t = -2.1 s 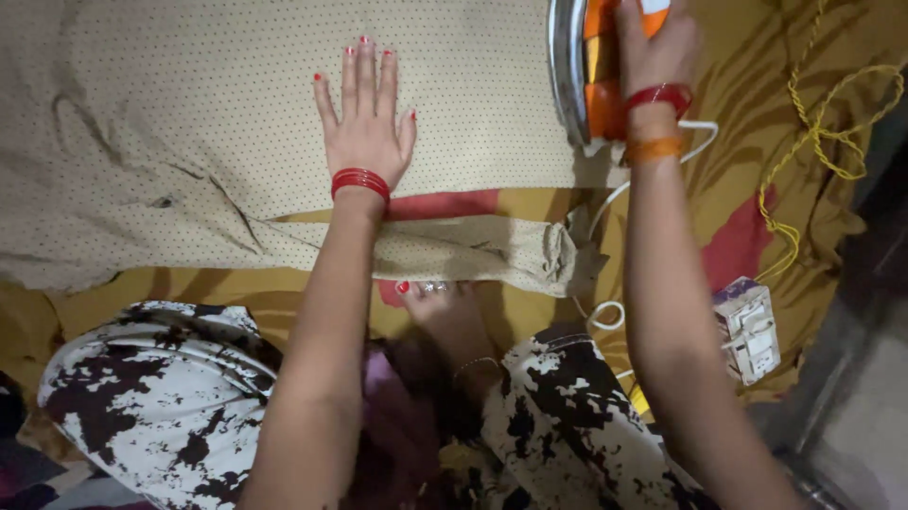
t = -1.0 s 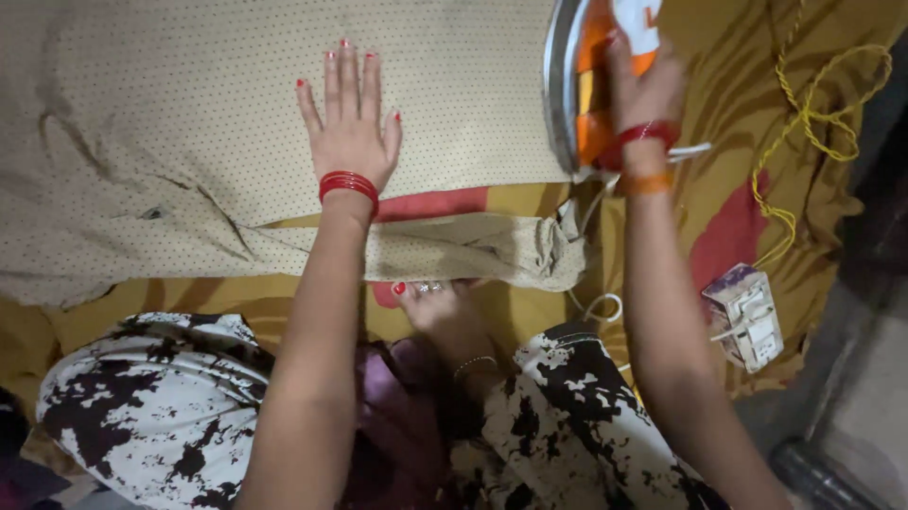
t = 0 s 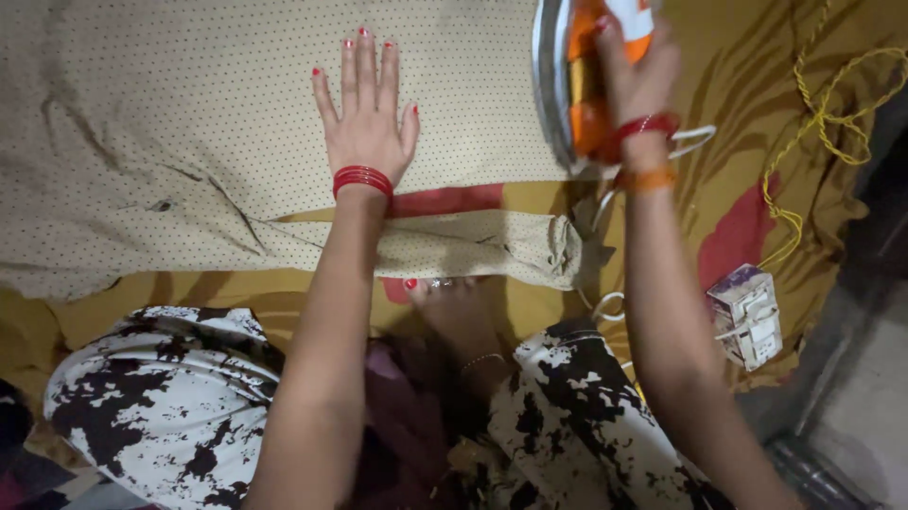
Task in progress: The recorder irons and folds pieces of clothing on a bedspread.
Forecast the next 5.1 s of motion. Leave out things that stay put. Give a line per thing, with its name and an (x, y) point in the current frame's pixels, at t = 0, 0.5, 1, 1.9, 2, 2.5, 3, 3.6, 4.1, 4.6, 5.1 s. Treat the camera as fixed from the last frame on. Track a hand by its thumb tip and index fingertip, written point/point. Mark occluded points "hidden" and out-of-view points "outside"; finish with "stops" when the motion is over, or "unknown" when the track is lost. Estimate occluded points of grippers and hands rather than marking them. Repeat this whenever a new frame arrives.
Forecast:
orange and white electric iron: (589, 64) (568, 64) (552, 41) (517, 42) (513, 42) (469, 58) (460, 34) (447, 2) (369, 25) outside (250, 8)
left hand: (411, 108)/(387, 42) (414, 105)/(387, 40) (413, 108)/(390, 47) (413, 105)/(389, 44) (396, 110)/(374, 50) (321, 123)/(273, 57) (272, 95)/(213, 16) (224, 56)/outside (175, 48)/outside (187, 56)/outside (222, 65)/(138, 15)
right hand: (607, 30)/(627, 20) (568, 39)/(607, 41) outside/(598, 2) unknown

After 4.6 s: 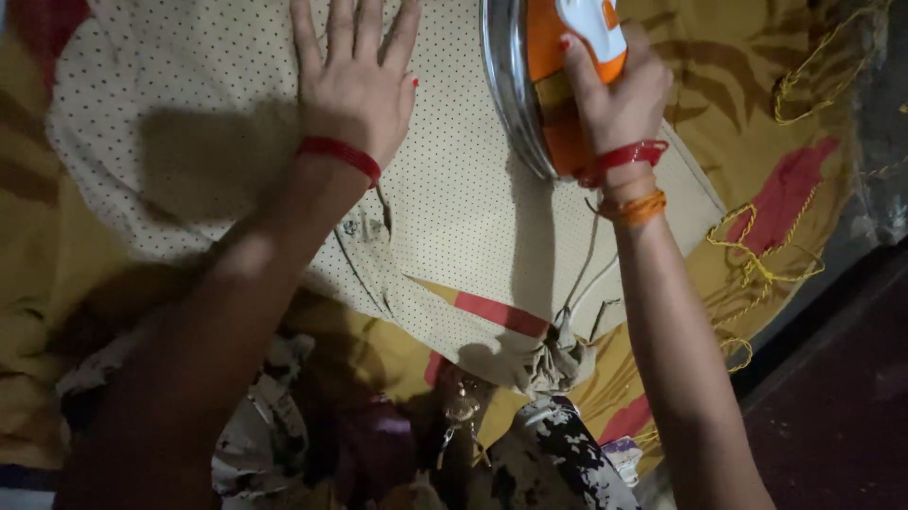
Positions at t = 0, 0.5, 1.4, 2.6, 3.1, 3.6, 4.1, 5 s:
orange and white electric iron: (556, 71) (517, 100) (504, 195) (496, 183) (489, 213) (466, 165) (480, 213) (493, 163)
left hand: (414, 74)/outside (424, 96)/(414, 27) (396, 160)/(393, 73) (337, 145)/(350, 50) (359, 134)/(338, 46) (341, 145)/(341, 58) (336, 137)/(340, 54) (341, 135)/(346, 53)
right hand: (566, 49)/(598, 49) (527, 95)/(565, 100) (495, 208)/(521, 169) (478, 198)/(506, 163) (470, 227)/(496, 191) (457, 178)/(486, 141) (462, 223)/(488, 179) (477, 172)/(509, 134)

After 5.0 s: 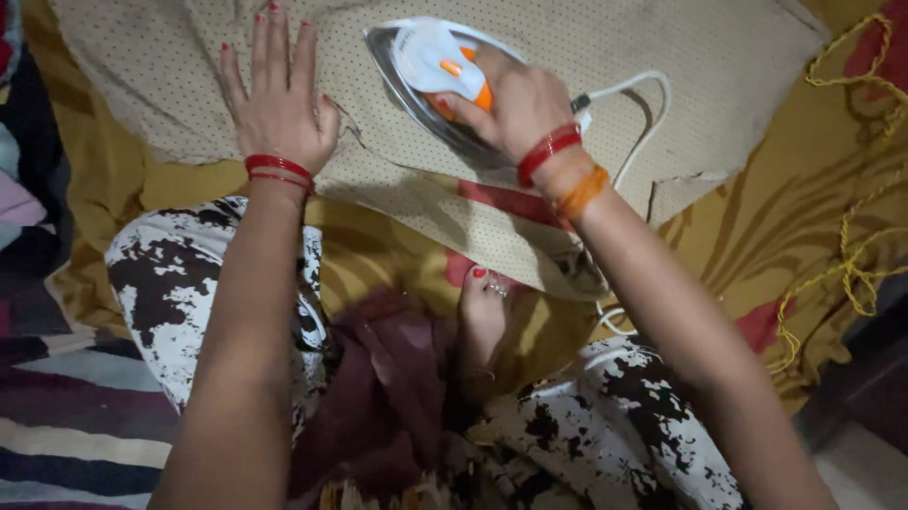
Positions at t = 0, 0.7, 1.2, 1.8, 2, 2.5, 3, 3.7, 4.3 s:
orange and white electric iron: (457, 85) (475, 77) (488, 85) (491, 88) (491, 86) (499, 95) (516, 94) (527, 127) (522, 96)
beige dotted shirt: (397, 85) (397, 85) (400, 88) (389, 87) (390, 85) (417, 95) (385, 70) (416, 45) (416, 45)
left hand: (321, 99)/(303, 19) (334, 77)/(310, 10) (345, 187)/(347, 159) (240, 109)/(237, 85) (447, 220)/(459, 199) (462, 296)/(489, 274) (476, 275)/(472, 256) (397, 123)/(395, 103) (358, 73)/(329, 6)
right hand: (440, 98)/(467, 50) (458, 85)/(491, 50) (461, 90)/(497, 60) (464, 93)/(503, 68) (467, 93)/(504, 65) (477, 103)/(504, 67) (495, 101)/(529, 71) (510, 150)/(529, 112) (497, 113)/(529, 76)

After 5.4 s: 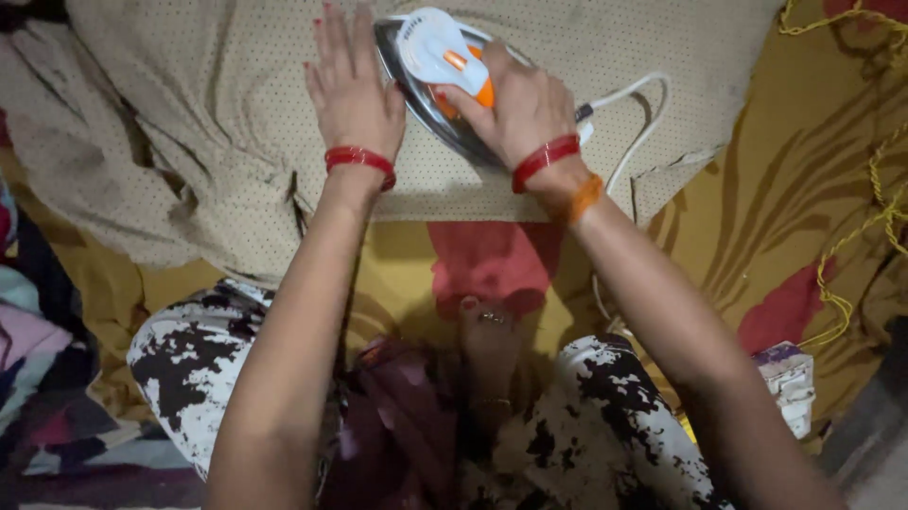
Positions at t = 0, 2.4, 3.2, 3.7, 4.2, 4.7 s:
orange and white electric iron: (461, 85) (599, 151) (639, 50) (698, 54) (677, 61) (732, 82)
beige dotted shirt: (369, 106) (369, 106) (369, 106) (369, 106) (547, 94) (738, 58)
right hand: (443, 91)/(486, 60) (585, 161)/(623, 139) (642, 27)/(678, 14) (752, 94)/(742, 77) (740, 192)/(736, 216) (729, 161)/(712, 168)

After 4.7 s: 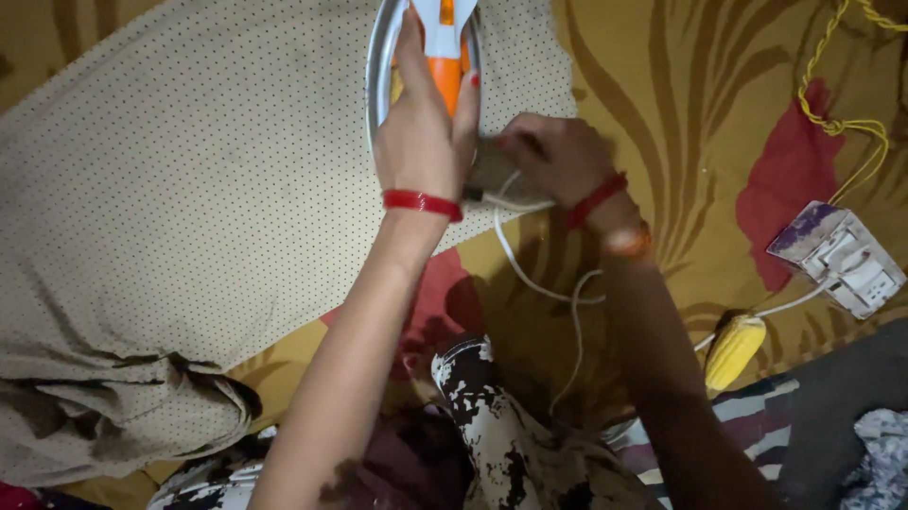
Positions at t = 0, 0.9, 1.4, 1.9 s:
orange and white electric iron: (426, 78) (508, 44) (540, 33) (531, 3)
left hand: (473, 78)/(397, 13) (334, 99)/(287, 27) (313, 131)/(265, 69) (310, 127)/(261, 62)
right hand: (506, 134)/(507, 141) outside/(522, 10) (549, 4)/outside outside

